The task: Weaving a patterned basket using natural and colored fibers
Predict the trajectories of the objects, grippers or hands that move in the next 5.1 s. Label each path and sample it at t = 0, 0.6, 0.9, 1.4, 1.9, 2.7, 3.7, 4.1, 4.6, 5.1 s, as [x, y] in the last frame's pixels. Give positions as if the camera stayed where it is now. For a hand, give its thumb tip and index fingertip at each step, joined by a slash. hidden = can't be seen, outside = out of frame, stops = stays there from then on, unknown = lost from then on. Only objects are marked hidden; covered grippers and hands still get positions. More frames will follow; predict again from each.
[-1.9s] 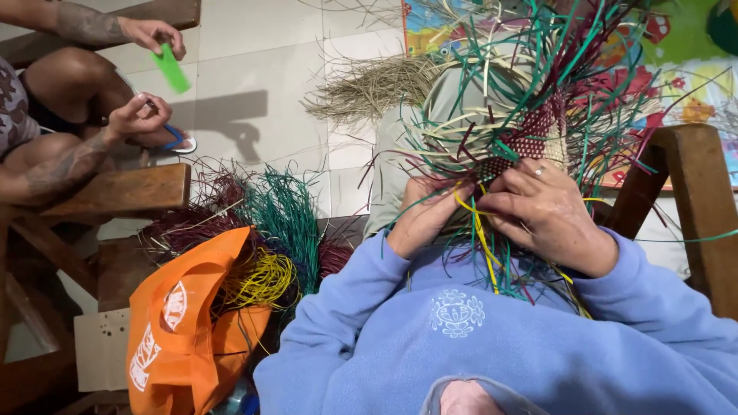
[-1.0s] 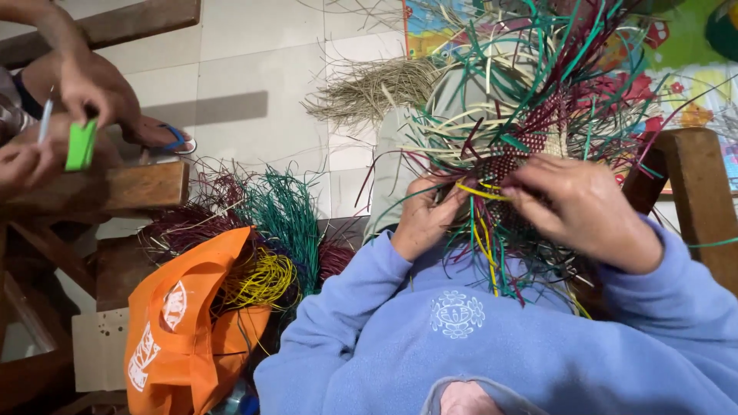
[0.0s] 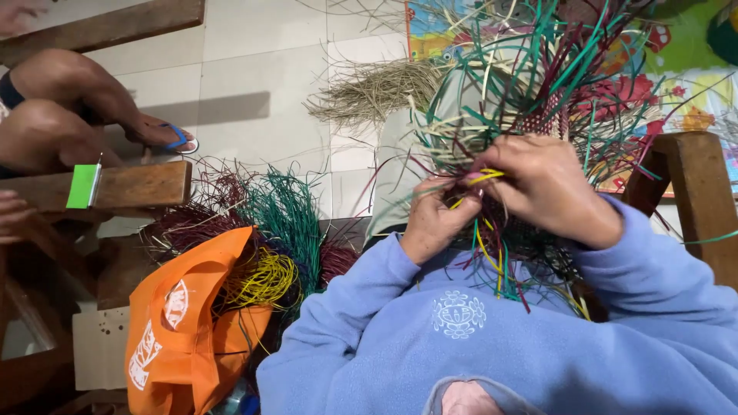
left hand: [483, 191]/[480, 184] [476, 190]/[477, 177] [475, 194]/[476, 176] [479, 189]/[473, 175] [473, 191]/[470, 179] [489, 181]/[484, 181] [480, 193]/[474, 185] [478, 198]/[470, 190] [473, 194]/[467, 194] [470, 193]/[468, 187]
right hand: [474, 183]/[478, 170] [505, 180]/[484, 173] [500, 178]/[483, 171] [489, 206]/[474, 194] [475, 183]/[466, 168] [486, 212]/[499, 209] [493, 192]/[492, 193] [490, 188]/[480, 191] [483, 188]/[478, 183] [483, 190]/[481, 192]

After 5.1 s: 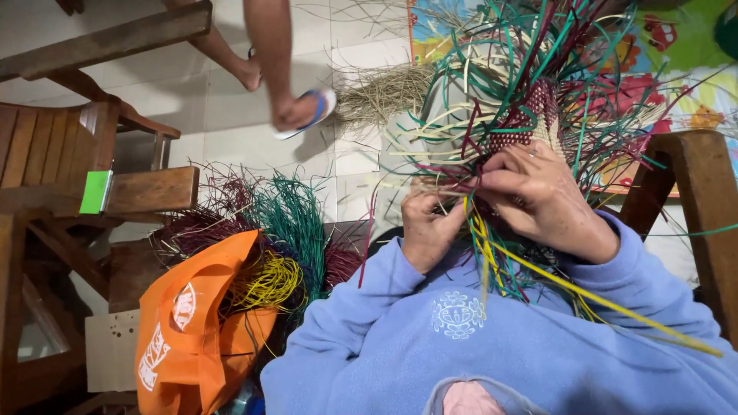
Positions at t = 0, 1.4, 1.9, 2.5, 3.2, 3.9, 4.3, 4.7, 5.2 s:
left hand: [469, 194]/[467, 188] [453, 187]/[453, 177] [464, 177]/[465, 171] [472, 186]/[463, 191] [458, 183]/[452, 184] [464, 182]/[463, 174] [463, 182]/[463, 177] [471, 187]/[467, 180] [472, 182]/[472, 181]
right hand: [481, 190]/[479, 192] [500, 193]/[493, 178] [485, 185]/[484, 179] [467, 179]/[469, 181] [473, 199]/[474, 194] [471, 174]/[476, 169] [472, 194]/[473, 184] [480, 178]/[475, 174] [489, 180]/[472, 175]

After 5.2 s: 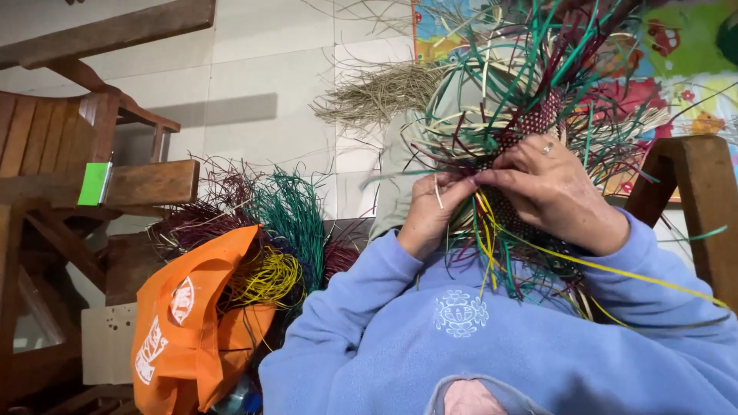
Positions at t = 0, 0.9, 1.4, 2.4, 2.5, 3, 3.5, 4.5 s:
partly woven maroon and cream basket with loose fibers: [525, 127] [529, 126] [528, 128] [532, 125] [532, 125] [535, 123] [528, 147] [534, 149]
left hand: [477, 182]/[476, 181] [485, 193]/[487, 190] [466, 202]/[479, 196] [476, 197]/[458, 178] [460, 195]/[454, 177] [478, 185]/[474, 186] [488, 195]/[486, 185] [488, 190]/[496, 182]
right hand: [495, 180]/[478, 174] [491, 185]/[488, 171] [489, 178]/[488, 174] [487, 184]/[488, 175] [487, 181]/[491, 172] [477, 163]/[477, 170] [505, 232]/[502, 225] [498, 193]/[519, 199]

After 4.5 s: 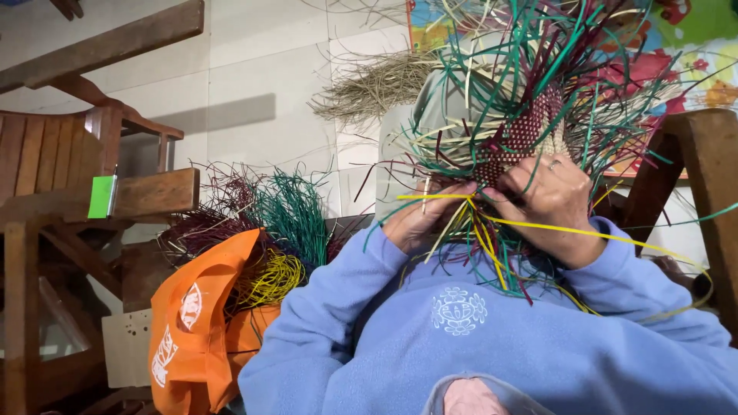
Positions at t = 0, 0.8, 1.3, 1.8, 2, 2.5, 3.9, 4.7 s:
partly woven maroon and cream basket with loose fibers: [521, 138] [517, 140] [513, 144] [507, 137] [511, 134] [513, 125] [506, 122] [512, 120]
left hand: [477, 183]/[487, 173] [462, 202]/[468, 187] [474, 196]/[471, 192] [467, 191]/[463, 185] [476, 194]/[477, 196] [466, 170]/[461, 167] [467, 184]/[461, 171] [463, 187]/[437, 178]
right hand: [486, 186]/[508, 190] [508, 217]/[479, 225] [526, 193]/[520, 227] [478, 198]/[500, 184] [468, 208]/[498, 187] [456, 190]/[478, 177] [478, 176]/[472, 164] [472, 176]/[456, 174]

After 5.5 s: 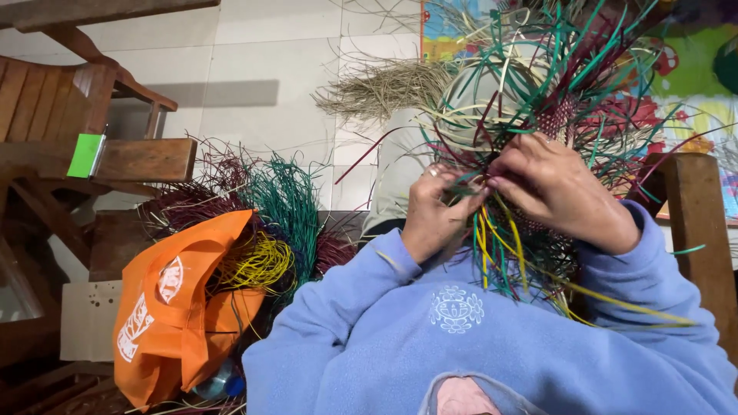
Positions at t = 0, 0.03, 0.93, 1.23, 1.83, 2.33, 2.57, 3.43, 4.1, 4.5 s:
partly woven maroon and cream basket with loose fibers: [542, 127] [542, 127] [541, 161] [537, 160] [538, 137] [537, 136] [538, 136] [534, 140] [538, 129] [542, 126]
left hand: [485, 189]/[472, 184] [484, 189]/[471, 188] [489, 192]/[491, 177] [489, 181]/[485, 172] [470, 179]/[481, 173] [466, 176]/[471, 178] [473, 179]/[472, 183] [476, 187]/[478, 185] [485, 181]/[477, 185] [475, 187]/[470, 181]
right hand: [491, 184]/[496, 172] [492, 184]/[497, 173] [423, 252]/[421, 246] [443, 288]/[422, 288] [496, 183]/[490, 178] [490, 184]/[486, 186] [490, 182]/[486, 183] [508, 196]/[484, 190] [488, 174]/[485, 172] [484, 175]/[487, 168]

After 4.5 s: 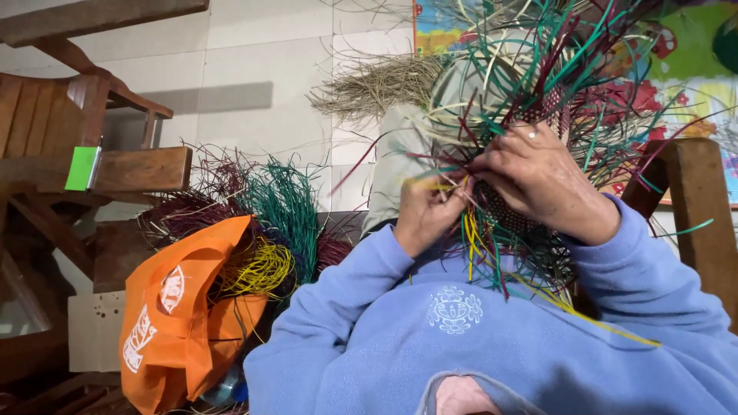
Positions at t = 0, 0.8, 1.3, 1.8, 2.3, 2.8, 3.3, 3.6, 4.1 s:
partly woven maroon and cream basket with loose fibers: [535, 121] [537, 121] [528, 128] [511, 132] [515, 140] [510, 152] [503, 126] stops
left hand: [470, 185]/[465, 179] [481, 184]/[473, 191] [480, 181]/[463, 187] [442, 192]/[450, 193] [465, 175]/[457, 178] [462, 183]/[458, 174] [461, 189]/[455, 176] [461, 183]/[453, 174] [464, 177]/[460, 166]
right hand: [478, 173]/[481, 166] [482, 166]/[474, 169] [482, 174]/[477, 167] [456, 189]/[458, 180] [478, 209]/[478, 207] [615, 318]/[631, 303] [456, 184]/[453, 174] [460, 178]/[459, 169] [466, 180]/[465, 172]

